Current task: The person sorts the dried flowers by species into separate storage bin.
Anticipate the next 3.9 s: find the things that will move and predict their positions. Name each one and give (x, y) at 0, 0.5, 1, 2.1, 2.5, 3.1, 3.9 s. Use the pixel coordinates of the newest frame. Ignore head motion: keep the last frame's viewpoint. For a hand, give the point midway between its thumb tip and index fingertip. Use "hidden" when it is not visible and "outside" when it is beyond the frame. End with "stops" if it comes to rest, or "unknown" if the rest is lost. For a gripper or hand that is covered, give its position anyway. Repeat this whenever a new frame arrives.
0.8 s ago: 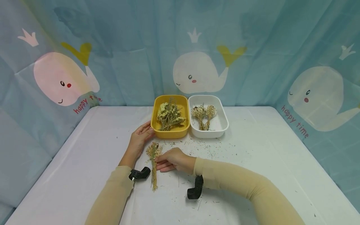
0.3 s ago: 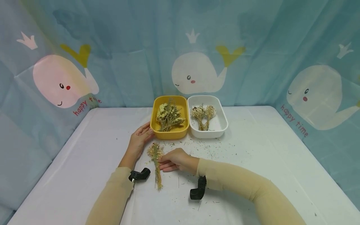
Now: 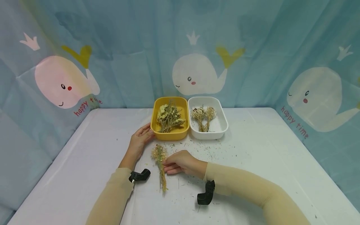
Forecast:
bunch of dried pale peach flowers: (161, 165) (168, 162) (172, 158) (186, 135) (191, 126) (197, 118) (204, 114)
right hand: (158, 165) (166, 163) (171, 158) (185, 135) (191, 127) (197, 118) (204, 112)

